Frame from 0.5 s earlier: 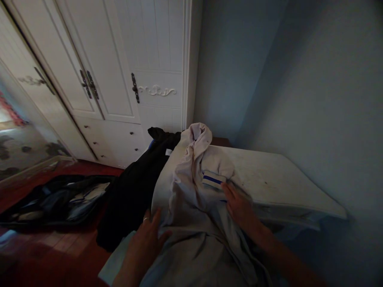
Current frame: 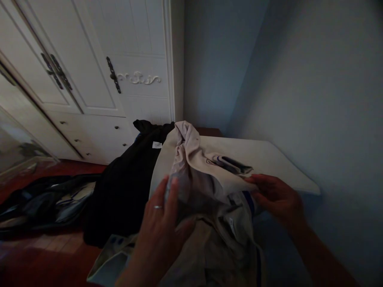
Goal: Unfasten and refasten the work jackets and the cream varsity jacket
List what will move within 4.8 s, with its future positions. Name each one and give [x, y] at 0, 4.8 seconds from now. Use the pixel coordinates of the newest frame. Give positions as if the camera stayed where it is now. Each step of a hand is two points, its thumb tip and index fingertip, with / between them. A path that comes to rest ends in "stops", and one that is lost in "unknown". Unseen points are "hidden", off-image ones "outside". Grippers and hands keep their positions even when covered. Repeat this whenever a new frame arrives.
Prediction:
cream varsity jacket with blue stripes: [200, 211] [193, 164]
left hand: [186, 215]/[174, 184] [110, 140]/[96, 136]
right hand: [252, 192]/[251, 178] [258, 160]/[260, 163]

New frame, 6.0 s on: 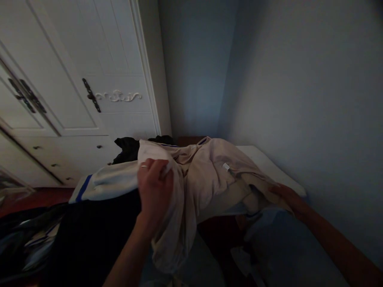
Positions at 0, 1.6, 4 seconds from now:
cream varsity jacket with blue stripes: [194, 183] [190, 182] [201, 176]
left hand: [171, 170]/[172, 169] [221, 242]/[219, 225] [167, 132]/[164, 135]
right hand: [268, 187]/[262, 187] [194, 153]/[195, 150] [232, 145]/[233, 145]

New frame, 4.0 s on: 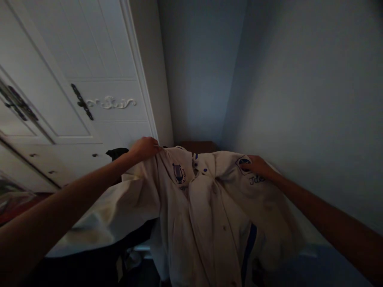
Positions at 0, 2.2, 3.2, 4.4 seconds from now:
cream varsity jacket with blue stripes: [200, 207] [191, 211] [194, 210] [193, 216]
left hand: [161, 148]/[158, 151] [180, 194]/[184, 180] [190, 191]/[185, 181] [189, 195]/[188, 184]
right hand: [241, 164]/[242, 164] [202, 162]/[195, 157] [223, 186]/[220, 179] [232, 201]/[232, 197]

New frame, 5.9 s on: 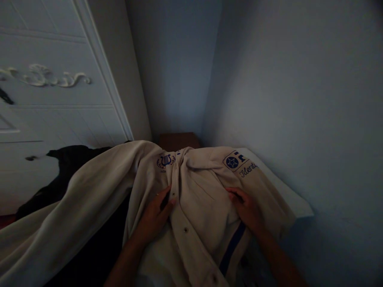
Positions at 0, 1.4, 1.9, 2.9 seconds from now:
cream varsity jacket with blue stripes: [186, 211] [191, 222] [192, 221] [188, 214]
left hand: [175, 199]/[173, 186] [176, 200]/[175, 185] [187, 202]/[176, 184] [185, 201]/[175, 185]
right hand: [229, 193]/[225, 189] [255, 207]/[243, 197] [248, 216]/[240, 203] [258, 158]/[257, 155]

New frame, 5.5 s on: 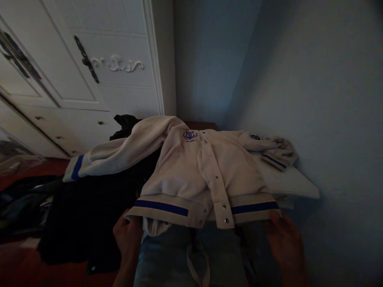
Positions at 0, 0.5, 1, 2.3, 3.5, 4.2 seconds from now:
left hand: [140, 208]/[140, 218] [166, 232]/[158, 225] [172, 232]/[171, 232] unknown
right hand: [270, 211]/[268, 207] [249, 221]/[246, 214] [234, 218]/[240, 234] [212, 233]/[210, 230] [264, 228]/[254, 219] [276, 227]/[268, 216]

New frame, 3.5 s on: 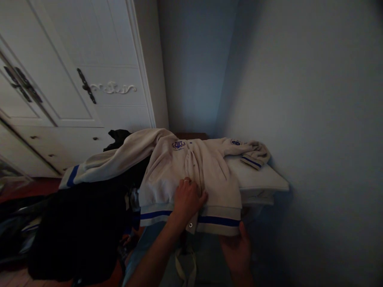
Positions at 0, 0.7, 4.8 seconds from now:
left hand: [205, 193]/[197, 189] [187, 173]/[189, 178] [201, 170]/[196, 163]
right hand: [239, 221]/[233, 214] [251, 220]/[245, 211] [242, 125]/[242, 127]

